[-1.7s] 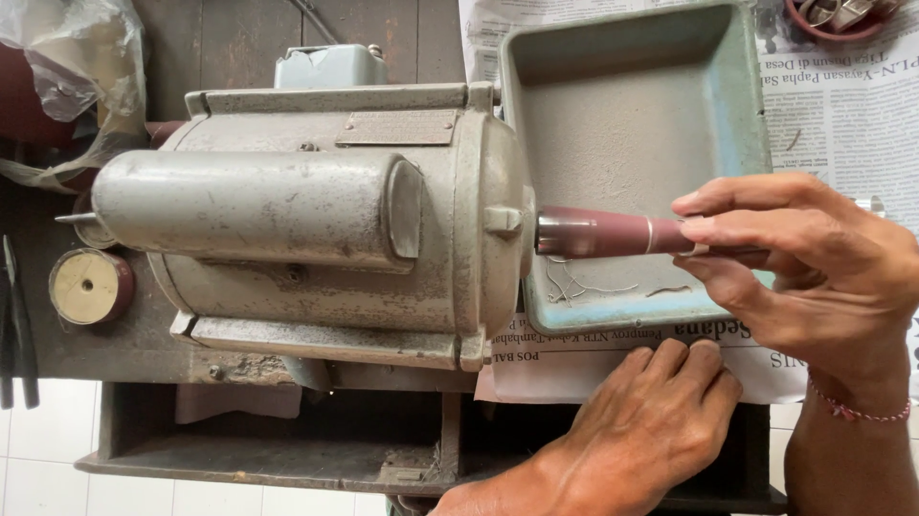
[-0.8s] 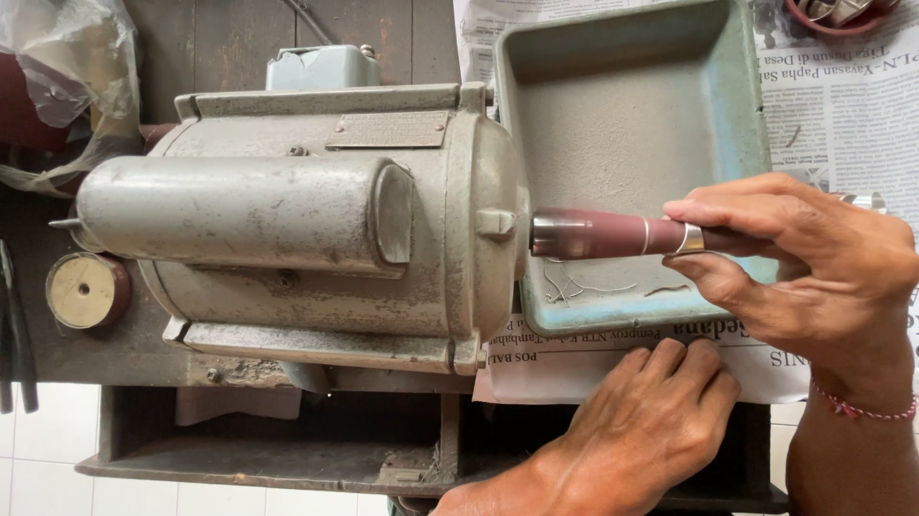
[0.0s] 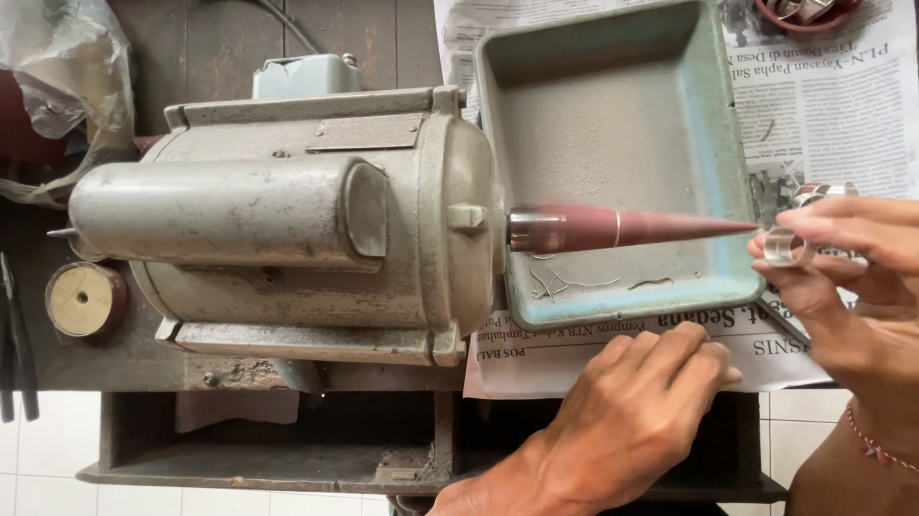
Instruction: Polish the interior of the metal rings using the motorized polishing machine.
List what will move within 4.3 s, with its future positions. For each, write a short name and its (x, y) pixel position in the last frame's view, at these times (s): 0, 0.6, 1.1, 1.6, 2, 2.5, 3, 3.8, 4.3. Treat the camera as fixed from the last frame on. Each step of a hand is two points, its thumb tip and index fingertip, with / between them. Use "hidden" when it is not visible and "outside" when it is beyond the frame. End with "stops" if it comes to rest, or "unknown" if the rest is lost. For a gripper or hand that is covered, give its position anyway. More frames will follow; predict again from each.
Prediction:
silver metal ring: (784, 247) (718, 341) (713, 344) (760, 306) (751, 230) (696, 240) stops
left hand: (733, 369)/(708, 369) (720, 368)/(708, 317) (702, 370)/(700, 324) (690, 345)/(698, 329) (698, 350)/(713, 344) (697, 353)/(715, 347) (705, 356)/(722, 350) (720, 369)/(736, 363) (723, 377)/(736, 362)
right hand: (761, 252)/(790, 228) (733, 344)/(740, 326) (727, 358)/(742, 319) (750, 324)/(770, 275) (735, 250)/(753, 213) (686, 255)/(705, 214) (675, 250)/(707, 214) (684, 254)/(711, 216) (678, 235)/(715, 220)

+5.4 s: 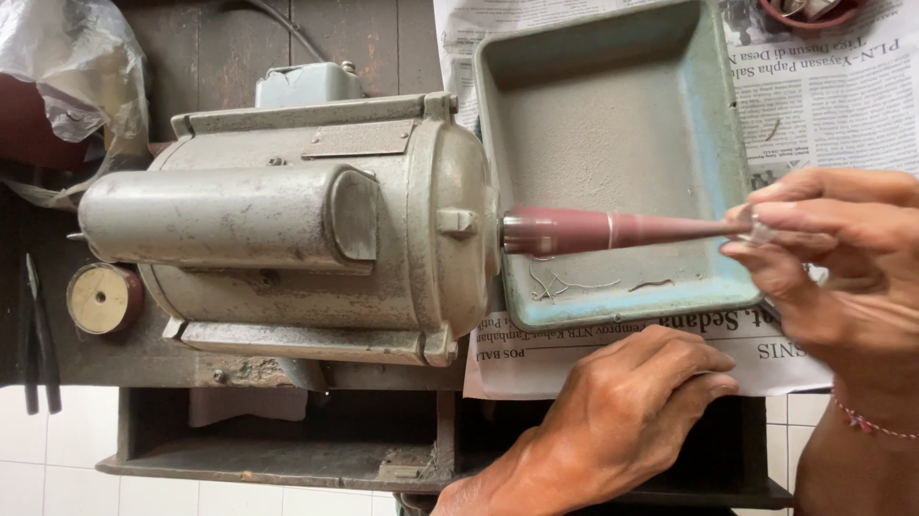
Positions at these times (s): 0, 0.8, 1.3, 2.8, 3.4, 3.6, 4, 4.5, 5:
silver metal ring: (755, 228) (710, 236) (691, 235) (694, 237) (773, 223) (784, 233) (801, 235) (822, 246) (766, 228)
left hand: (726, 377)/(726, 367) (724, 373)/(719, 367) (724, 378)/(718, 367) (723, 382)/(710, 367) (724, 387)/(696, 384) stops
right hand: (736, 235)/(756, 212) (693, 235)/(731, 225) (686, 226)/(707, 228) (672, 253)/(702, 210) (757, 234)/(766, 202) (797, 242)/(795, 205) (803, 263)/(809, 209) (865, 248)/(800, 223) (746, 253)/(761, 208)

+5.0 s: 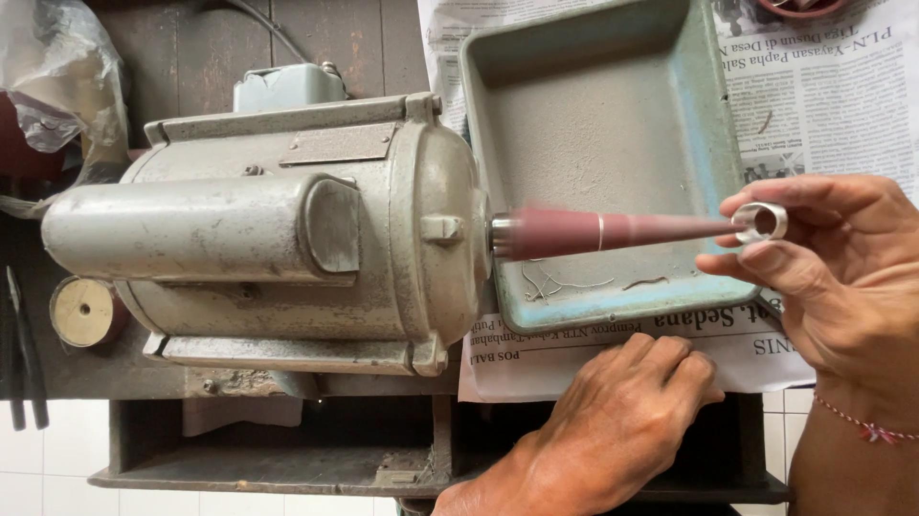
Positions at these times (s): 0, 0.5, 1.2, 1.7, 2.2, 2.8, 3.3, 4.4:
silver metal ring: (760, 222) (706, 240) (685, 233) (675, 233) (673, 230) (668, 228) (659, 235) (658, 236)
left hand: (717, 390)/(689, 387) (716, 390)/(693, 384) (710, 391)/(693, 389) (707, 390)/(695, 389) (697, 395)/(697, 389) (703, 397)/(697, 392) (697, 401)/(698, 390) (682, 399)/(692, 389)
right hand: (741, 248)/(754, 202) (696, 270)/(715, 214) (669, 251)/(680, 216) (659, 246)/(684, 202) (664, 241)/(677, 207) (663, 244)/(664, 211) (644, 250)/(663, 205) (638, 245)/(658, 205)

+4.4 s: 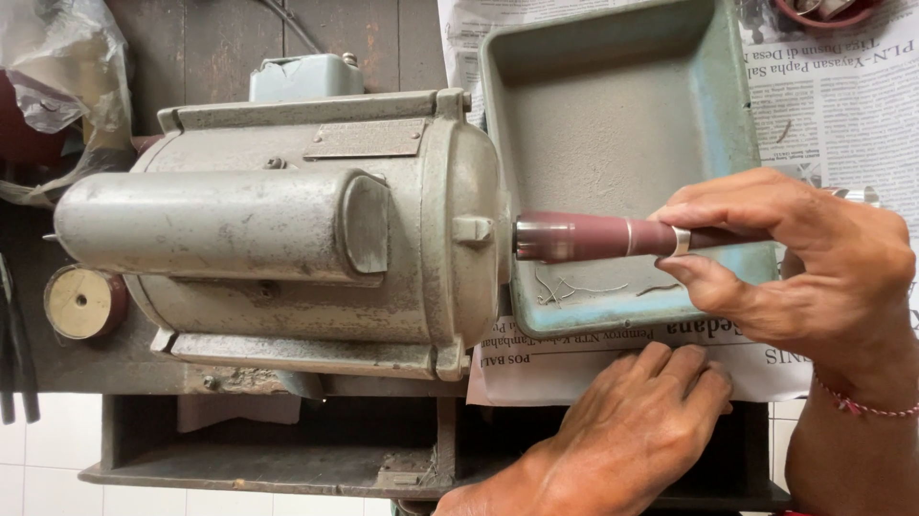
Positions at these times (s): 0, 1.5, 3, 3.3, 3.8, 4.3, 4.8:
silver metal ring: (679, 241) (717, 349) (789, 258) (747, 252) (714, 262) (710, 258) (705, 259)
left hand: (692, 404)/(703, 394) (699, 369)/(702, 342) (681, 339)/(707, 351) (679, 339)/(708, 350) (679, 338)/(704, 350) stops
right hand: (658, 249)/(681, 210) (734, 353)/(727, 332) (763, 276)/(818, 233) (722, 255)/(763, 222) (707, 247)/(723, 234) (718, 237)/(721, 237) (709, 236)/(716, 245)

